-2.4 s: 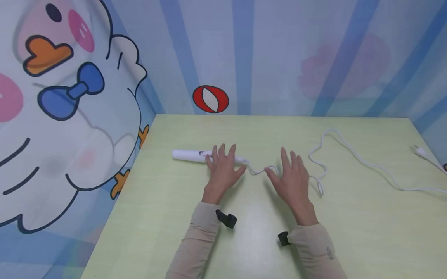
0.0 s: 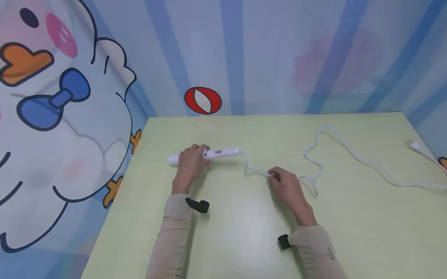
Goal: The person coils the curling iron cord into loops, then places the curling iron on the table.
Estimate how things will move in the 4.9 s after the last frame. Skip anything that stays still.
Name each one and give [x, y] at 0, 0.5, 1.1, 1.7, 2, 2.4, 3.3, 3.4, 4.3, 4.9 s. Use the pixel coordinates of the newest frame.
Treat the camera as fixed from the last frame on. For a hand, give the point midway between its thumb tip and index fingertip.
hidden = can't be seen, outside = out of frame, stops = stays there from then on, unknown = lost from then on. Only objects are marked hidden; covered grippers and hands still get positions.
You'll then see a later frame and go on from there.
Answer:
white corded curling iron: [205, 156] [218, 155] [230, 165] [231, 172] [228, 170] [224, 163] [223, 158] [225, 158] [229, 172] [226, 168]
left hand: [212, 154] [223, 155] [234, 166] [236, 174] [234, 170] [232, 163] [232, 158] [233, 160] [237, 174] [235, 167]
right hand: [265, 172] [261, 171] [262, 162] [263, 151] [261, 152] [258, 157] [256, 167] [257, 167] [264, 155] [260, 153]

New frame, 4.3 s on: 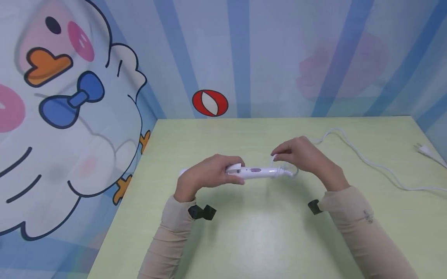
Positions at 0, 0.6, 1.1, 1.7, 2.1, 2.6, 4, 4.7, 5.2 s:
white corded curling iron: [234, 172] [231, 168] [229, 158] [229, 157] [229, 165] [227, 170] [229, 159] [229, 159] [229, 165]
left hand: [242, 174] [240, 167] [237, 157] [238, 158] [238, 165] [237, 171] [239, 158] [238, 160] [238, 166]
right hand: [269, 156] [265, 154] [263, 153] [259, 162] [261, 163] [262, 157] [260, 156] [257, 159] [258, 163]

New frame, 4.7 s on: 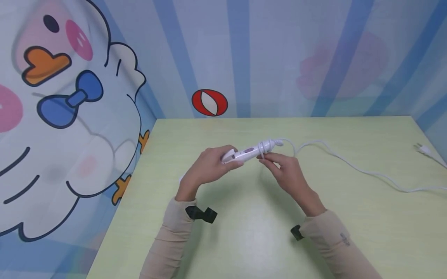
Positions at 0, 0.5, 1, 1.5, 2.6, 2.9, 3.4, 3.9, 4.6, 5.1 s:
white corded curling iron: [229, 159] [229, 165] [232, 177] [233, 183] [228, 161] [229, 161] [232, 166] [234, 167] [237, 172] [236, 163]
left hand: [238, 159] [238, 166] [239, 179] [242, 184] [238, 158] [238, 158] [242, 165] [243, 170] [247, 177] [245, 164]
right hand: [257, 159] [259, 163] [262, 156] [262, 152] [255, 158] [255, 161] [261, 161] [264, 157] [265, 155] [261, 155]

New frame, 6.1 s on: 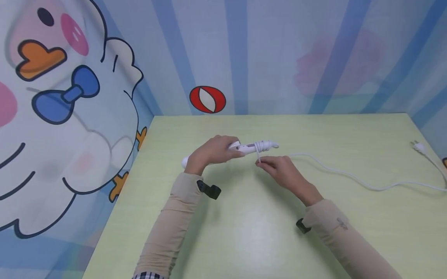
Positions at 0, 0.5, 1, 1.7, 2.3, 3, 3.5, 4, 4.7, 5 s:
white corded curling iron: [233, 151] [236, 151] [237, 154] [239, 167] [239, 161] [236, 147] [239, 149] [243, 155] [248, 170] [247, 168]
left hand: [239, 152] [243, 151] [243, 155] [247, 169] [246, 163] [242, 147] [245, 149] [250, 156] [255, 172] [254, 170]
right hand: [255, 162] [257, 157] [263, 154] [263, 152] [261, 151] [256, 159] [257, 155] [267, 154] stops

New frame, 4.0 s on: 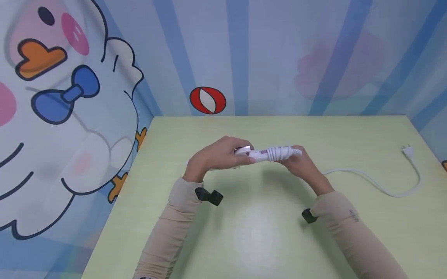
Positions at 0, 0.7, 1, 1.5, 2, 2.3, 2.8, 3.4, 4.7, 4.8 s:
white corded curling iron: [244, 157] [248, 172] [247, 170] [244, 160] [239, 151] [241, 150] [245, 152] [248, 162] [243, 171] [242, 169]
left hand: [250, 157] [256, 173] [255, 172] [251, 160] [247, 150] [248, 149] [252, 152] [254, 161] [251, 171] [249, 167]

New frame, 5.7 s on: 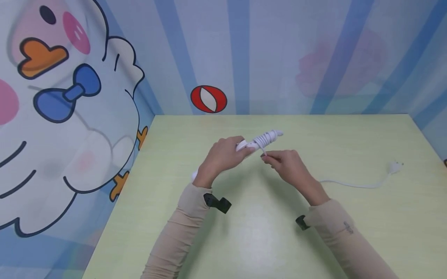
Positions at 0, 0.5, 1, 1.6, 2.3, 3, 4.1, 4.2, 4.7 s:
white corded curling iron: [240, 151] [245, 155] [248, 163] [245, 173] [241, 165] [236, 149] [246, 160] [248, 162] [247, 178]
left hand: [247, 149] [255, 152] [254, 162] [253, 175] [250, 164] [244, 146] [252, 158] [253, 162] [254, 180]

